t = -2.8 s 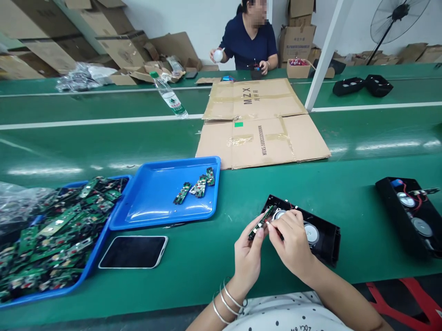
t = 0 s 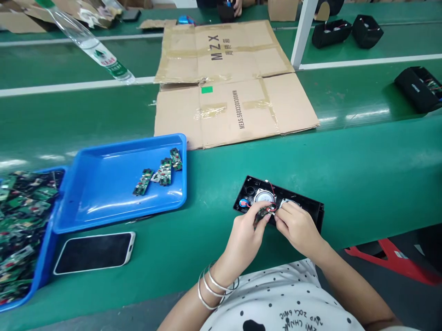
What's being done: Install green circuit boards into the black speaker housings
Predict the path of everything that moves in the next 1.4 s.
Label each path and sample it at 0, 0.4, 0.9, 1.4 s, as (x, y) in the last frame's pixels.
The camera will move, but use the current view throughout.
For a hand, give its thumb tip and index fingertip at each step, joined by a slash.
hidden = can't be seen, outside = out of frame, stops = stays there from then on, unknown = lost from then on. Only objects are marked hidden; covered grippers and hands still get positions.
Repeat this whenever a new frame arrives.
right hand: (276, 215)/(276, 223) (274, 217)/(273, 220) (271, 216)/(271, 210) (272, 215)/(273, 201)

